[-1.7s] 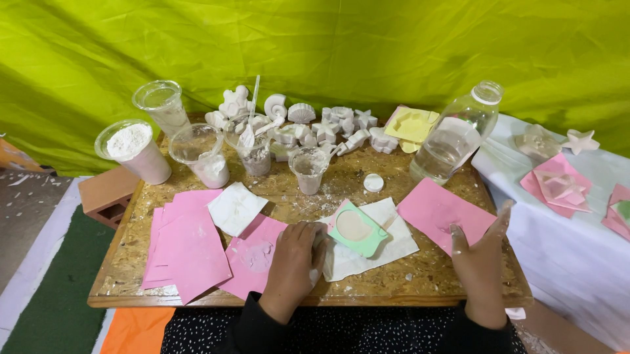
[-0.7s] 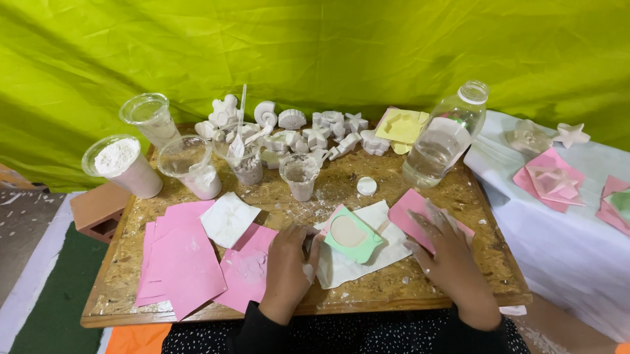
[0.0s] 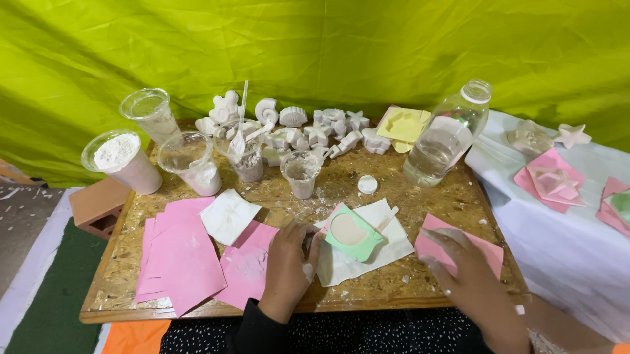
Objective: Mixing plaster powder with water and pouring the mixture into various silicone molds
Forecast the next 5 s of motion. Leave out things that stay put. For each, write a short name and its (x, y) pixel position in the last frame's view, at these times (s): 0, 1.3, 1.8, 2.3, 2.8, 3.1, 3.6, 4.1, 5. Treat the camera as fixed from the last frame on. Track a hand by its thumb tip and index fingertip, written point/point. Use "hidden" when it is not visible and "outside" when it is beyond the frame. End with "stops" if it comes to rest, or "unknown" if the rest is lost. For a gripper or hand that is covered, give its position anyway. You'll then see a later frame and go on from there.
green silicone mold filled with plaster: (351, 233) (445, 206) (441, 209) (428, 205) stops
large clear cup with a little plaster powder: (191, 164) (191, 164) (191, 164) (191, 164) (191, 164) (191, 164) (181, 164) (283, 132) (289, 158)
small plaster-coated mixing cup: (300, 174) (300, 174) (300, 174) (300, 174) (300, 174) (300, 174) (303, 199) (306, 204) (306, 204)
clear plastic powder spoon: (204, 160) (204, 160) (204, 160) (204, 160) hidden hidden hidden (293, 148) (294, 152)
plaster-coated plastic stirring spoon: (317, 159) (317, 159) (317, 159) (317, 159) (317, 159) (317, 159) (321, 181) (327, 188) (327, 188)
left hand: (320, 235)/(317, 237) (406, 208)/(410, 207) (407, 215)/(402, 214) (268, 208)/(263, 211) (173, 193)/(125, 175) (218, 176)/(147, 157) (209, 161)/(164, 150) (298, 155)/(262, 101) (297, 164)/(263, 134)
right hand: (428, 261)/(423, 232) (484, 221)/(481, 205) (483, 229)/(481, 207) (393, 191)/(386, 177) (370, 152)/(370, 136) (314, 187)/(332, 137) (298, 224)/(300, 158) (341, 210)/(335, 141) (308, 158)/(294, 141)

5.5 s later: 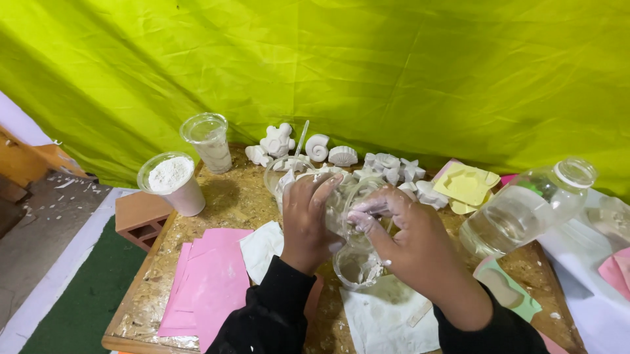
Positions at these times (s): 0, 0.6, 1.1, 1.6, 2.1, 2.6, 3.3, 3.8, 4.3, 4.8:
large clear cup with a little plaster powder: (356, 207) (355, 202) (330, 183) (289, 171) (311, 176) (350, 200) (350, 204) (351, 199) (345, 196) (311, 179)
clear plastic powder spoon: (359, 214) (376, 187) (409, 184) (391, 219) (379, 247) (381, 197) (360, 200) (364, 194) (382, 184) (402, 205)
left hand: (364, 221)/(332, 179) (360, 228)/(333, 174) (340, 207)/(311, 165) (315, 187)/(263, 159) (318, 201)/(282, 163) (347, 224)/(325, 176) (356, 226)/(333, 179) (359, 227)/(329, 175) (353, 225)/(323, 178) (323, 204)/(284, 169)
right hand: (357, 222)/(357, 214) (405, 163)/(411, 163) (448, 156)/(452, 156) (407, 193)/(410, 193) (394, 250)/(377, 251) (417, 210)/(407, 195) (370, 202)/(364, 193) (392, 174)/(390, 172) (419, 158)/(417, 159) (432, 170)/(429, 170)

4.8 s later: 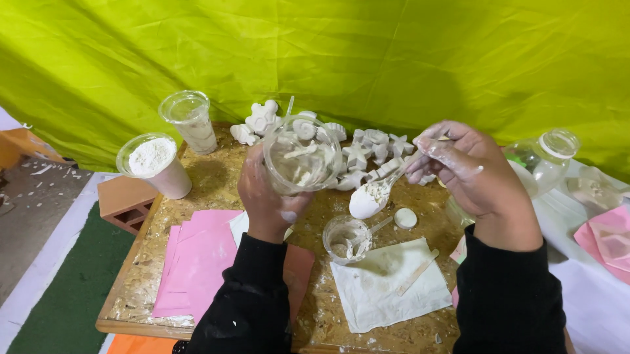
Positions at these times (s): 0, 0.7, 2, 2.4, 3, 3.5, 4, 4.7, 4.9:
large clear cup with a little plaster powder: (300, 156) (307, 159) (339, 185) (340, 184) (274, 152) (322, 189) (333, 186) (327, 178) (294, 161)
clear plastic powder spoon: (392, 180) (375, 205) (357, 185) (355, 177) (353, 184) (351, 189) (358, 187) (387, 163) (423, 171)
left hand: (313, 181)/(271, 146) (320, 183)/(286, 147) (336, 214)/(316, 160) (339, 216)/(314, 159) (309, 175)/(263, 145) (340, 212)/(302, 160) (340, 224)/(311, 160) (339, 208)/(303, 151) (320, 181)/(268, 136)
right hand: (422, 143)/(420, 144) (408, 196)/(390, 196) (362, 188)/(357, 181) (377, 167)/(380, 164) (430, 175)/(457, 127) (371, 200)/(379, 151) (389, 189)/(388, 178) (455, 145)/(470, 138) (507, 139)/(532, 140)

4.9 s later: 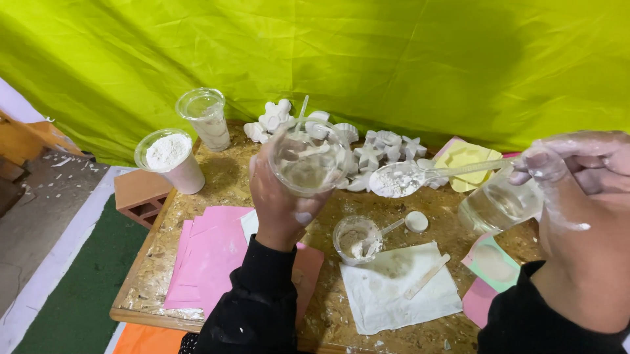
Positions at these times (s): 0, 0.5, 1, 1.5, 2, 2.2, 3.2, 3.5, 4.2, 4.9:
large clear cup with a little plaster powder: (308, 159) (309, 160) (340, 176) (240, 141) (236, 156) (237, 160) (237, 165) (237, 168) (237, 174) (237, 174)
small plaster-coated mixing cup: (357, 240) (357, 240) (357, 240) (357, 240) (357, 240) (357, 240) (357, 240) (357, 240) (357, 240) (379, 218)
clear plastic powder spoon: (438, 173) (385, 223) (431, 164) hidden hidden hidden (249, 158) stops
plaster-coated plastic stirring spoon: (387, 229) (387, 229) (387, 229) (387, 229) (387, 229) (387, 229) (387, 229) (387, 229) (387, 229) (388, 199)
clear plastic water bottle: (508, 195) (508, 195) (508, 195) (508, 195) (536, 190) (535, 190) (527, 189) (533, 190) (554, 191) (500, 190)
left hand: (334, 180)/(284, 135) (334, 183)/(282, 139) (352, 204)/(319, 149) (282, 146)/(210, 132) (262, 161)/(216, 137) (265, 167)/(219, 142) (263, 167)/(185, 137) (260, 173)/(185, 131) (326, 248)/(311, 156) (380, 254)/(376, 199)
right hand: (527, 143)/(553, 145) (404, 224)/(396, 222) (517, 169)/(530, 168) (575, 155)/outside (497, 182)/(590, 170) (501, 181)/(586, 172) (496, 192)/(571, 166) (494, 188)/(578, 165) (505, 182)/(598, 166) (454, 197)/(531, 167)

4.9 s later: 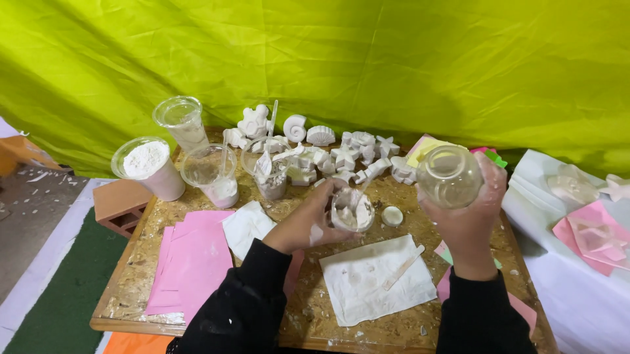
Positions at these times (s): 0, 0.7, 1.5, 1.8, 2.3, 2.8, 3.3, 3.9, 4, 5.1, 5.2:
plaster-coated plastic stirring spoon: (358, 193) (352, 176) (353, 175) (354, 176) (355, 175) (356, 175) (357, 176) (357, 176) (358, 177) (352, 180) (351, 179)
clear plastic water bottle: (452, 177) (433, 182) (436, 181) (438, 181) (436, 181) (436, 181) (437, 181) (435, 182) (430, 184) (512, 178) (515, 177)
left hand: (353, 245)/(347, 194) (367, 225)/(345, 179) (364, 226)/(343, 180) (363, 228)/(344, 180) (361, 229)/(344, 180) (363, 228)/(344, 182) (365, 229)/(346, 182) (368, 229)/(348, 182) (371, 232)/(349, 187) (368, 223)/(345, 183) (367, 223)/(344, 182)
right hand: (419, 188)/(482, 156) (402, 194)/(415, 175) (402, 191)/(403, 175) (405, 190)/(402, 175) (407, 190)/(401, 175) (407, 189)/(402, 171) (407, 187)/(399, 176) (406, 189)/(406, 174) (406, 191)/(412, 171) (496, 168)/(556, 177) (463, 181)/(473, 179)

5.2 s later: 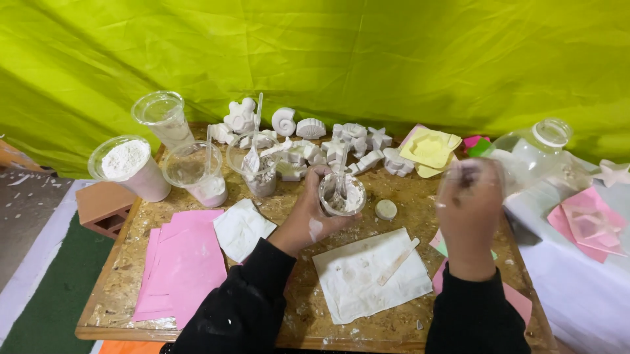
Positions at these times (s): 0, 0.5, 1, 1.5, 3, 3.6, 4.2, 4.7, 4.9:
small plaster-coated mixing cup: (342, 195) (341, 195) (341, 195) (336, 191) (356, 223) (352, 219) (356, 223) (348, 212) (346, 211)
plaster-coated plastic stirring spoon: (341, 173) (340, 173) (341, 172) (335, 169) (361, 221) (364, 214) stops
yellow silicone mold: (430, 147) (430, 147) (431, 141) (435, 152) (350, 265) stops
left hand: (358, 219)/(334, 177) (357, 215)/(332, 175) (355, 217)/(331, 175) (356, 221)/(330, 175) (357, 251)/(365, 202) (360, 244)/(363, 201) (364, 249)/(364, 203) (359, 239)/(356, 190) (358, 239)/(352, 188)
right hand: (456, 172)/(466, 169) (414, 192)/(426, 175) (422, 169)/(439, 148) (438, 160)/(447, 154) (363, 220)/(364, 213) (361, 231)/(359, 229) (376, 231)/(372, 236) (374, 236)/(369, 234) (378, 229)/(373, 230)

